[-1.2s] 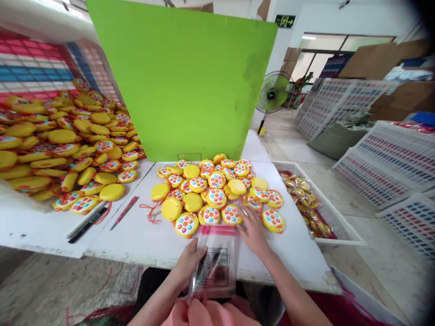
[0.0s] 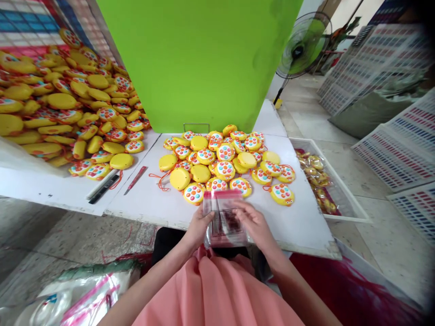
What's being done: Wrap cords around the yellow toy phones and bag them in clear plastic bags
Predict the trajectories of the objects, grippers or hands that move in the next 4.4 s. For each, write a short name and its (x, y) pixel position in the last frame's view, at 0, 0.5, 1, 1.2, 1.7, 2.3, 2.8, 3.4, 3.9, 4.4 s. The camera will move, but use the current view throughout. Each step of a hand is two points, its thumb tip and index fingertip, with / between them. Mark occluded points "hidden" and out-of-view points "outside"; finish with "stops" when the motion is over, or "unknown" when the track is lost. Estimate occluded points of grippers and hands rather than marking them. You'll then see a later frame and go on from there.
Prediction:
stack of clear plastic bags: (225, 218) (243, 207) (235, 243) (237, 226) (234, 223) (234, 224) (233, 224) (237, 227) (220, 197) (233, 230)
yellow toy phone with cord: (241, 187) (241, 187) (241, 187) (241, 187) (239, 186) (265, 196) (270, 203) (264, 199) stops
left hand: (218, 210)/(218, 204) (228, 209)/(233, 204) (220, 229)/(216, 205) (223, 218)/(230, 209) (231, 208)/(231, 206) (233, 205)/(230, 204) (235, 207)/(232, 202) (233, 241)/(243, 228) (210, 199)/(215, 199) (223, 241)/(218, 254)
right hand: (238, 211)/(232, 202) (253, 214)/(250, 205) (250, 239)/(241, 229) (243, 225)/(241, 214) (242, 194)/(243, 181) (276, 190)/(267, 187) (280, 197)/(272, 193) (266, 199)/(274, 189) (244, 215)/(233, 211) (244, 219)/(244, 203)

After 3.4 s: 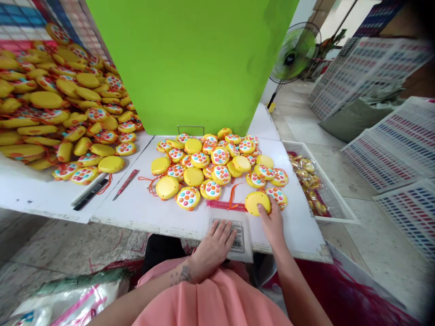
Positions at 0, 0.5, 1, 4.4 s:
stack of clear plastic bags: (231, 233) (214, 203) (227, 236) (220, 239)
left hand: (227, 247)/(237, 234) (203, 206)/(209, 204) (216, 249)/(211, 263) (224, 218)/(225, 217)
right hand: (260, 204)/(267, 194) (238, 222)/(226, 216) (238, 225)/(238, 208) (235, 228)/(230, 221)

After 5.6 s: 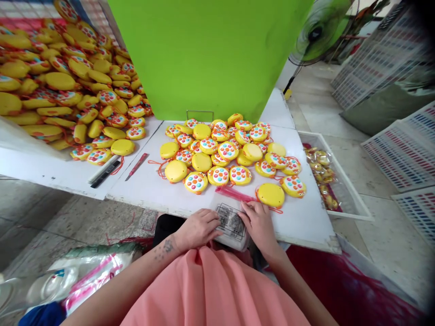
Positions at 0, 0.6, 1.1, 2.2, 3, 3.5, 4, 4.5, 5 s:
stack of clear plastic bags: (231, 219) (233, 221) (235, 221) (233, 229) (230, 235) stops
yellow toy phone with cord: (271, 195) (271, 195) (269, 195) (238, 200) (237, 216) (235, 217) (235, 220) stops
pink peel-off strip: hidden hidden hidden hidden hidden hidden (257, 180) (304, 219) (292, 216)
left hand: (222, 235)/(222, 226) (237, 207)/(237, 206) (236, 203)/(236, 202) (238, 203)/(237, 200) (238, 197)/(239, 200) (227, 192)/(225, 190) (231, 197)/(236, 192) (231, 194)/(232, 194) (232, 195)/(231, 199)
right hand: (241, 213)/(241, 202) (247, 211)/(244, 203) (266, 196)/(285, 184) (243, 191)/(238, 184) (253, 195)/(255, 183) (259, 193)/(261, 182) (231, 192)/(223, 180) (310, 210)/(304, 205) (288, 200)/(287, 191)

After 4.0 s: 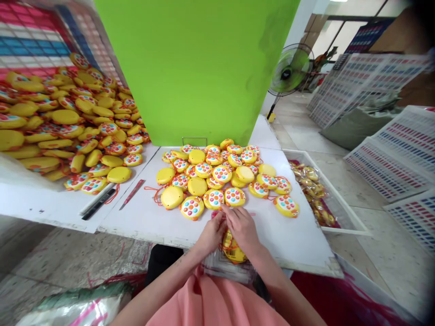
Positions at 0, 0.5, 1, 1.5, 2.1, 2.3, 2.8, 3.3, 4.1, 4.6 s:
stack of clear plastic bags: (223, 264) (223, 264) (223, 264) (223, 264) (223, 264) (223, 264) (223, 264) (223, 264) (242, 252) (238, 251)
yellow toy phone with cord: (234, 246) (236, 245) (236, 246) (236, 243) (236, 242) (237, 241) (239, 237) (240, 236) (254, 227) hidden
clear bag with pink seal: (233, 243) (236, 246) (237, 246) (237, 244) (236, 243) (237, 242) (239, 239) (239, 237) (254, 226) hidden
pink peel-off strip: (246, 214) (299, 242) (285, 242) (298, 244) (298, 244) (298, 244) (298, 244) (298, 244) hidden hidden
left hand: (228, 222)/(232, 215) (227, 218)/(229, 218) (229, 220)/(228, 224) (228, 219)/(226, 223) (229, 218)/(227, 222) (229, 218)/(228, 221) (227, 220)/(231, 215) (226, 216)/(226, 225) (230, 216)/(223, 207) (230, 222)/(226, 217)
right hand: (227, 216)/(219, 204) (306, 230)/(299, 225) (283, 221)/(281, 211) (267, 212)/(260, 213) (253, 221)/(249, 222) (248, 222)/(246, 223) (256, 222)/(253, 218) (259, 216)/(253, 214) (270, 211)/(265, 209) (286, 255)/(276, 242)

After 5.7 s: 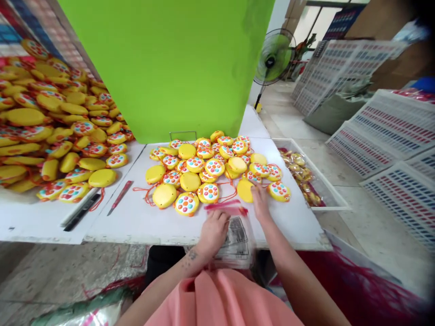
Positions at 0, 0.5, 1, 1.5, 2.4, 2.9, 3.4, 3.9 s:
stack of clear plastic bags: (232, 237) (234, 237) (232, 238) (233, 242) (231, 253) (231, 253) (241, 257) (231, 247)
yellow toy phone with cord: (246, 190) (261, 194) (254, 205) (230, 212) (231, 212) (232, 236) (234, 229) (242, 226)
clear bag with pink seal: hidden hidden hidden (232, 235) (230, 233) (232, 235) (232, 226) (241, 228)
left hand: (227, 220)/(230, 218) (230, 214)/(228, 213) (236, 219)/(236, 205) (233, 217)/(233, 217) (234, 214)/(233, 213) (233, 209)/(235, 213) (235, 268)/(236, 246) (228, 251)/(234, 246)
right hand: (250, 187)/(247, 180) (272, 190)/(266, 187) (260, 195)/(255, 191) (235, 203)/(229, 198) (245, 210)/(247, 197) (242, 205)/(245, 192) (248, 205)/(248, 196) (262, 207)/(264, 200)

